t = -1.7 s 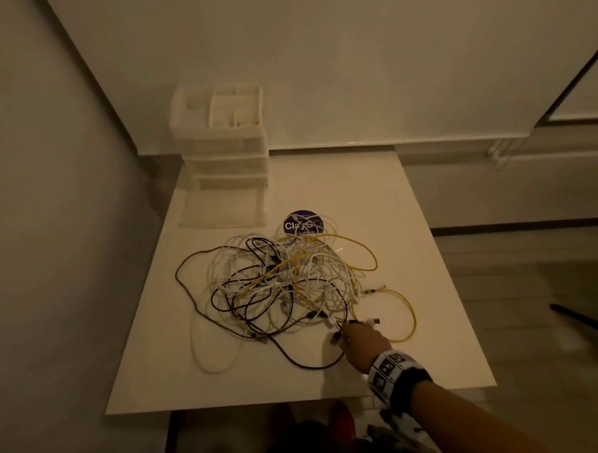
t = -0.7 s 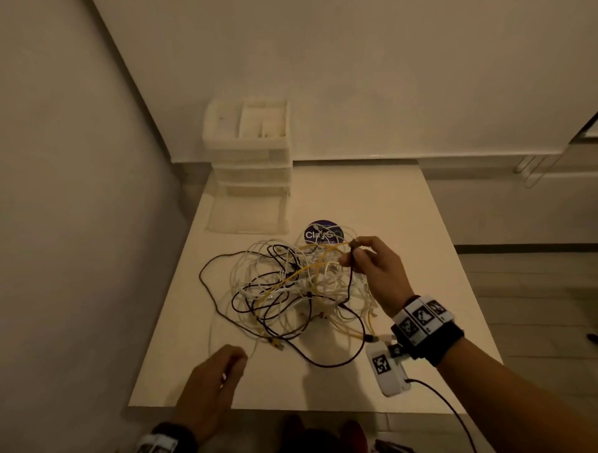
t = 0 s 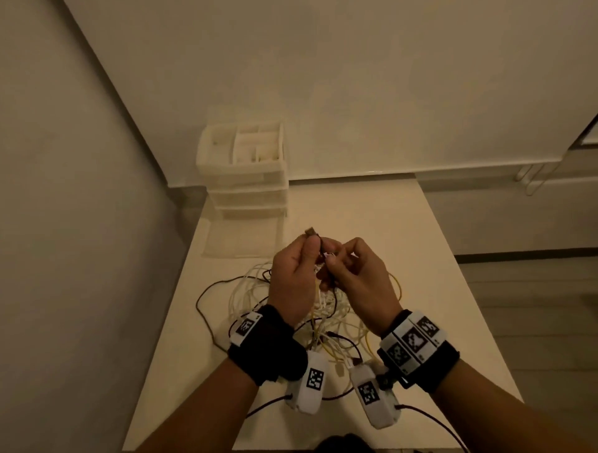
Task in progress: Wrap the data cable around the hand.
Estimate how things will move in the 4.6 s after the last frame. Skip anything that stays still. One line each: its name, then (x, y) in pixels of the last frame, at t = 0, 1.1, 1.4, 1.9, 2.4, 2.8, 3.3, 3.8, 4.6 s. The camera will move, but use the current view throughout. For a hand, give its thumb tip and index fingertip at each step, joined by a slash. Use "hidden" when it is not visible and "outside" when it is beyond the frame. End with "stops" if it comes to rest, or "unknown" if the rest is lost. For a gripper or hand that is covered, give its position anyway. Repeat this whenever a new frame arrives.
black USB cable: (334, 297) (319, 225) (284, 215) (252, 184) (278, 220) (312, 260) hidden hidden (264, 343)
yellow cable with black plug: (370, 265) (370, 265) (370, 265) (370, 265) (370, 265) (370, 265) (370, 265) (370, 265) (332, 280)
left hand: (312, 238)/(331, 248) (298, 202)/(297, 208) (247, 168)/(247, 175) (299, 236)/(311, 210) (310, 240)/(303, 241) (302, 241)/(294, 241) unknown
right hand: (329, 258)/(337, 263) (334, 242)/(321, 259) (318, 266)/(306, 273) (314, 264)/(301, 266) (309, 280)/(299, 281) (316, 280)/(318, 251) unknown

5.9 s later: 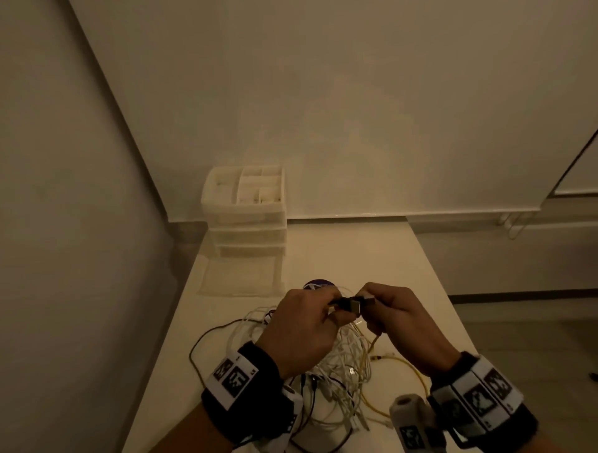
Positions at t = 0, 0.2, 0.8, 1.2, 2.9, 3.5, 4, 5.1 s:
black USB cable: (344, 305) (275, 237) (338, 275) (264, 306) (268, 420) (330, 439) (338, 399) (246, 326)
yellow cable with black plug: (372, 336) (329, 262) (306, 251) (309, 239) outside outside (407, 405) (246, 338)
yellow cable with yellow plug: (406, 366) (406, 366) (406, 366) (406, 366) (406, 366) (409, 365) (468, 417) (277, 346)
left hand: (352, 309)/(349, 308) (293, 240)/(294, 245) (332, 272)/(342, 277) (262, 194)/(267, 205) (294, 299)/(285, 344) (332, 322)/(328, 345) (346, 298)/(339, 327) (226, 217)/(244, 244)
right hand: (361, 292)/(359, 317) (370, 303)/(360, 327) (361, 282)/(347, 305) (338, 296)/(334, 315) outside (408, 375)/(400, 351) (418, 361)/(415, 370) (344, 364)/(343, 388)

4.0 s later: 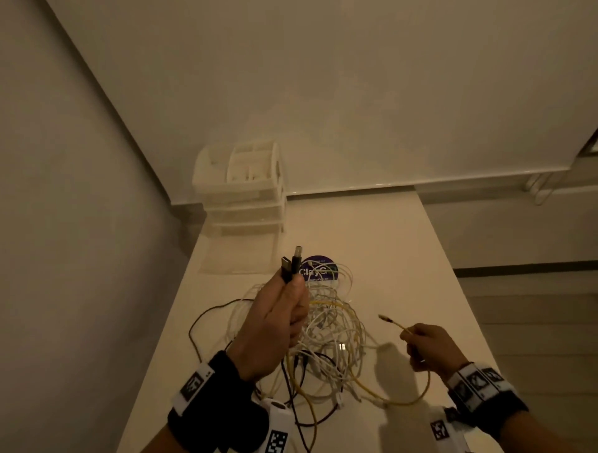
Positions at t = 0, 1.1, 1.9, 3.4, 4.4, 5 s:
black USB cable: (285, 375) (190, 306) (221, 179) (216, 187) (173, 256) (203, 271)
yellow cable with black plug: (299, 390) (197, 313) (237, 163) (231, 176) (171, 408) (195, 427)
yellow cable with yellow plug: (416, 397) (145, 333) (214, 245) (216, 215) (179, 451) outside
white USB cable: hidden hidden hidden hidden (261, 443) (303, 414)
left hand: (302, 276)/(295, 305) (163, 199)/(188, 225) (246, 190)/(245, 186) (227, 190)/(230, 185) (168, 275)/(187, 304) (211, 285)/(215, 321)
right hand: (406, 336)/(403, 345) (307, 341)/(310, 363) (318, 295)/(318, 320) (317, 280)/(317, 305) outside (356, 394)/(345, 386)

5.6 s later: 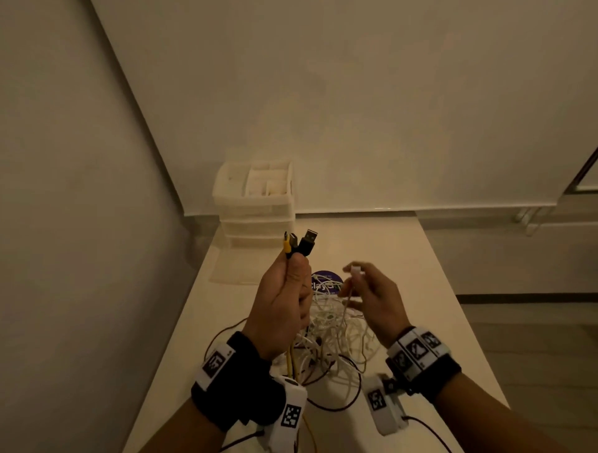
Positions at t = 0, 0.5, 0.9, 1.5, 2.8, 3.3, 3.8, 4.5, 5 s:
black USB cable: (293, 243) (297, 222) (311, 226) (274, 184) (326, 266) (274, 222) (247, 239) (249, 280) (250, 315)
yellow cable with black plug: (291, 360) (310, 220) (330, 218) (301, 178) (334, 262) (289, 205) (270, 226) (258, 317) (245, 412)
yellow cable with yellow plug: (290, 364) (299, 232) (321, 225) (283, 178) (341, 280) (294, 233) (257, 246) (248, 330) (238, 418)
white USB cable: (349, 297) (318, 250) (330, 271) (306, 222) (276, 214) (308, 225) (319, 252) (266, 290) (221, 323)
left hand: (300, 255)/(305, 277) (328, 241)/(323, 239) (324, 224)/(333, 239) (298, 191)/(299, 215) (320, 276)/(333, 265) (284, 216)/(295, 224) (267, 230)/(276, 222) unknown
right hand: (353, 270)/(342, 272) (319, 253)/(325, 262) (325, 250)/(334, 260) (335, 265)/(336, 291) (334, 278)/(327, 289) (322, 292)/(318, 294) (332, 304)/(325, 302) unknown

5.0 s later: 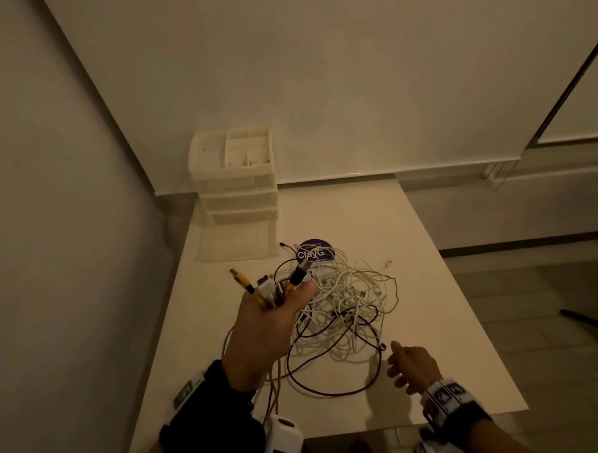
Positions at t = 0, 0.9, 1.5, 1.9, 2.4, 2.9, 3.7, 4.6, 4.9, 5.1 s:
black USB cable: (266, 285) (328, 227) (338, 209) (286, 167) (339, 215) (334, 197) (339, 214) (253, 156) (266, 175) (257, 177)
yellow cable with black plug: (278, 378) (329, 225) (335, 208) (290, 166) (332, 217) (339, 200) (334, 222) (261, 260) (259, 283) (249, 287)
yellow cable with yellow plug: (271, 385) (324, 219) (332, 206) (273, 164) (350, 212) (348, 195) (350, 221) (263, 262) (275, 181) (270, 183)
white USB cable: (267, 290) (317, 229) (328, 212) (280, 171) (335, 207) (333, 193) (338, 217) (244, 156) (264, 181) (257, 184)
black cable with slim plug: (336, 393) (353, 257) (344, 256) (312, 243) (343, 269) (351, 224) (276, 200) (305, 181) (350, 164) (345, 172)
left hand: (309, 285)/(284, 315) (328, 233)/(335, 252) (337, 215)/(342, 231) (286, 174)/(300, 195) (353, 228)/(340, 226) (341, 203)/(340, 206) (336, 227)/(341, 220) (264, 163)/(268, 163) (275, 189)/(280, 179) (267, 190)/(269, 189)
right hand: (391, 345)/(388, 369) (353, 254)/(345, 265) (335, 243)/(329, 233) (334, 264)/(334, 281) (351, 224)/(355, 260) (360, 221)/(347, 248) (349, 220)/(346, 239) (337, 261)/(331, 264) (353, 239)/(348, 233) (362, 251)/(355, 243)

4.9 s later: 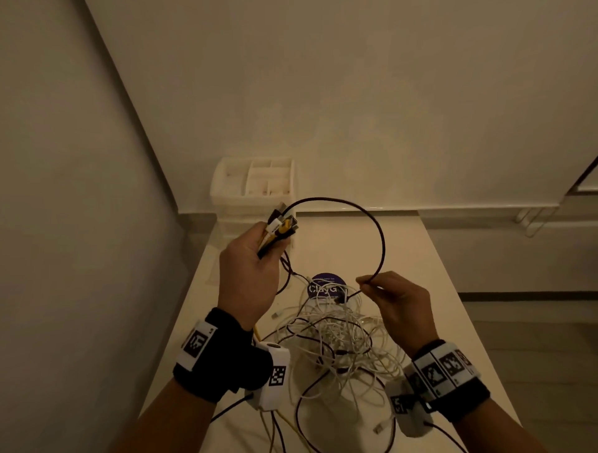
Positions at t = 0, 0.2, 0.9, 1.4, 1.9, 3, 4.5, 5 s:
black USB cable: (277, 219) (268, 221) (251, 229) (245, 241) (299, 279) (290, 399) (340, 258) (319, 243)
yellow cable with black plug: (257, 334) (246, 337) (233, 352) (218, 371) (250, 415) (293, 394) (351, 256) (312, 233)
yellow cable with yellow plug: (285, 226) (280, 227) (262, 233) (220, 375) (252, 423) (296, 403) (329, 252) (285, 236)
white USB cable: (274, 225) (267, 227) (250, 232) (236, 243) (286, 280) (283, 398) (347, 264) (309, 244)
black cable with slim plug: (366, 213) (359, 220) (336, 278) (282, 372) (298, 436) (296, 417) (346, 365) (290, 249)
white USB cable: (381, 426) (381, 426) (381, 426) (381, 426) (381, 426) (381, 426) (347, 290) (327, 306)
left hand: (285, 234)/(291, 225) (276, 235)/(279, 233) (261, 243)/(259, 241) (239, 263)/(233, 282) (288, 299)/(269, 332) (283, 302)/(264, 331) (372, 281)/(360, 288) (299, 239)/(318, 280)
right hand: (364, 289)/(359, 282) (372, 304)/(365, 294) (417, 344)/(396, 322) outside outside/(418, 421) (288, 442)/outside (362, 302)/(364, 314) (323, 322)/(331, 328)

